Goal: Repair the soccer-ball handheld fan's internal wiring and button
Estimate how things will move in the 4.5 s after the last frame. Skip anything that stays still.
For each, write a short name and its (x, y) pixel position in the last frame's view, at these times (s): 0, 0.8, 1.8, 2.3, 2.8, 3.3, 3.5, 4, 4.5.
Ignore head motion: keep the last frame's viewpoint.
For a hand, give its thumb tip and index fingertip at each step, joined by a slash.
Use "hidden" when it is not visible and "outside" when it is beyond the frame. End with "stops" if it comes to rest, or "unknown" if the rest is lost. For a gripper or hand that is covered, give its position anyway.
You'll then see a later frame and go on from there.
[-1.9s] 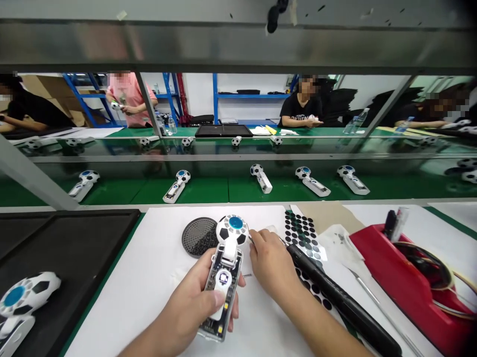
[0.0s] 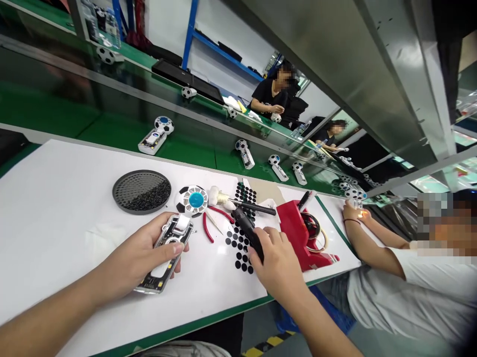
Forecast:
soccer-ball handheld fan: (174, 239) (178, 241) (177, 229) (182, 227) (181, 226) (178, 226) (176, 223) (168, 224) (177, 225)
black electric screwdriver: (250, 234) (262, 235) stops
round black sticker: hidden (239, 264) (177, 238) (182, 235) (181, 234) (178, 233) (176, 229) (166, 231) (177, 234)
left hand: (188, 239)/(186, 234) (190, 241)/(187, 239) (179, 251)/(185, 223) (179, 251)/(189, 223) (179, 250)/(189, 222) (177, 248)/(187, 215) (175, 238)/(181, 208) (171, 226)/(177, 210) (175, 248)/(182, 211)
right hand: (257, 244)/(257, 231) (243, 264)/(238, 266) (186, 231)/(188, 239) (193, 230)/(192, 238) (192, 227)/(190, 238) (189, 229)/(185, 235) (184, 225)/(191, 216) (179, 220)/(179, 211) (179, 232)/(173, 218)

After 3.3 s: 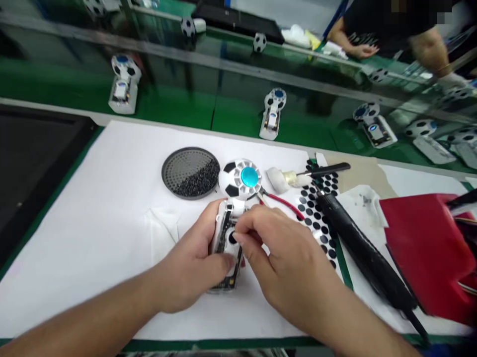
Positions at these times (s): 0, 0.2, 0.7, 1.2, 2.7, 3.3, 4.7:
soccer-ball handheld fan: (232, 225) (230, 223) (221, 225) (232, 227) (224, 223) stops
round black sticker: (233, 237) (230, 231) (218, 236) (233, 240) (223, 234) stops
left hand: (233, 256)/(243, 211) (230, 246)/(234, 200) (225, 232)/(231, 205) (231, 265)/(237, 206) (228, 251)/(230, 200) (234, 254)/(238, 203) (226, 254)/(231, 201)
right hand: (248, 233)/(244, 242) (241, 226)/(251, 216) (235, 222)/(233, 206) (234, 235)/(226, 215) (246, 213)/(219, 206) (248, 215)/(221, 209) (243, 212)/(220, 210)

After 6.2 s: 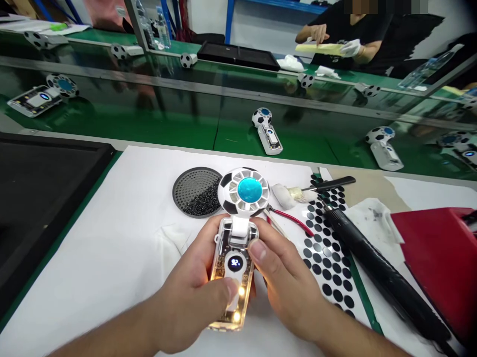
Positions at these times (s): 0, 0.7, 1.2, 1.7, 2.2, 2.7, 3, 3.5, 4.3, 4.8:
soccer-ball handheld fan: (237, 252) (194, 232) (202, 240) (207, 247) (222, 235) (218, 248) (212, 247) (219, 241) (201, 228) (193, 237)
flat metal blade tool: (268, 217) (266, 213) (328, 276) hidden (318, 348) (246, 315) (249, 329) outside (217, 339) (233, 295)
round black sticker: (236, 264) (194, 236) (202, 250) (209, 265) (221, 260) (218, 254) (212, 258) (220, 270) (203, 243) (192, 250)
left hand: (246, 276)/(244, 227) (206, 248)/(216, 220) (210, 268)/(214, 222) (218, 288)/(217, 221) (223, 271)/(227, 212) (230, 269)/(233, 225) (234, 282)/(227, 223) (226, 287)/(224, 215) (220, 263)/(209, 215) (214, 270)/(206, 215)
right hand: (246, 239)/(227, 235) (284, 232)/(277, 236) (302, 251)/(300, 270) (264, 340)/(223, 339) (255, 319)/(232, 326) (241, 341)/outside outside unknown

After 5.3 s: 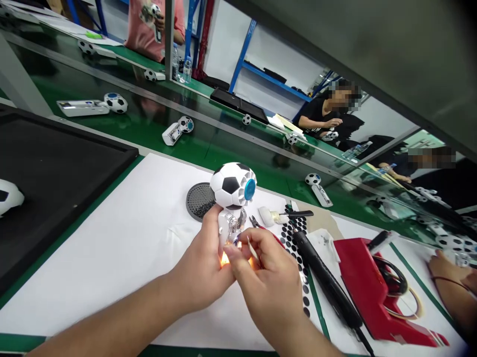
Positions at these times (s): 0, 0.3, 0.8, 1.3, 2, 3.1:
soccer-ball handheld fan: (232, 220) (235, 227) (233, 231) (234, 233) (230, 239) (235, 242)
flat metal blade tool: (250, 250) (271, 247) (294, 249) (310, 253) (321, 260) (311, 260)
round black sticker: (237, 238) (244, 242) (252, 243) (258, 248) (261, 251) (255, 258)
left hand: (247, 260)/(232, 204) (252, 253)/(240, 210) (243, 248)/(242, 217) (243, 249)/(241, 217) (233, 247)/(237, 222) (241, 257)/(242, 225)
right hand: (237, 244)/(239, 246) (250, 243)/(248, 250) (254, 239)/(253, 244) (264, 249)/(261, 240) (265, 250)/(271, 250) (258, 256)/(260, 258)

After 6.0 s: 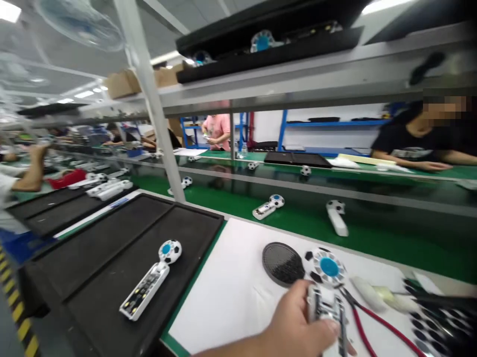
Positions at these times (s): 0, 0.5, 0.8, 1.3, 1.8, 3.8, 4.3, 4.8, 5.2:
flat metal blade tool: hidden hidden hidden (358, 335) (348, 348) outside (341, 329) (346, 325) (349, 333)

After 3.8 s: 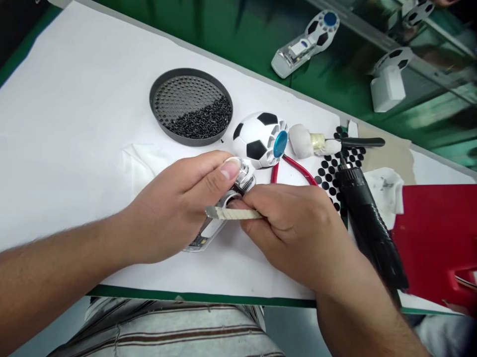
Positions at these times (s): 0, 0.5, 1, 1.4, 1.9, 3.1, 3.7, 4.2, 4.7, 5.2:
soccer-ball handheld fan: hidden (235, 170) (238, 165) (241, 163) (235, 158) (227, 183) (232, 199) (252, 211) stops
flat metal blade tool: (237, 213) (253, 187) (264, 182) (262, 191) (337, 172) (341, 243) (333, 249) hidden (299, 229) (269, 240)
round black sticker: hidden hidden hidden hidden hidden hidden hidden (274, 241) (251, 232) (246, 244)
right hand: (241, 207)/(252, 226) (236, 195)/(253, 223) (240, 193)/(259, 226) (243, 198)/(263, 226) (278, 188)/(265, 205) (335, 242)/(325, 238) (325, 246)/(333, 259) (291, 250)/(314, 266) (280, 233)/(291, 256) (279, 243)/(296, 276)

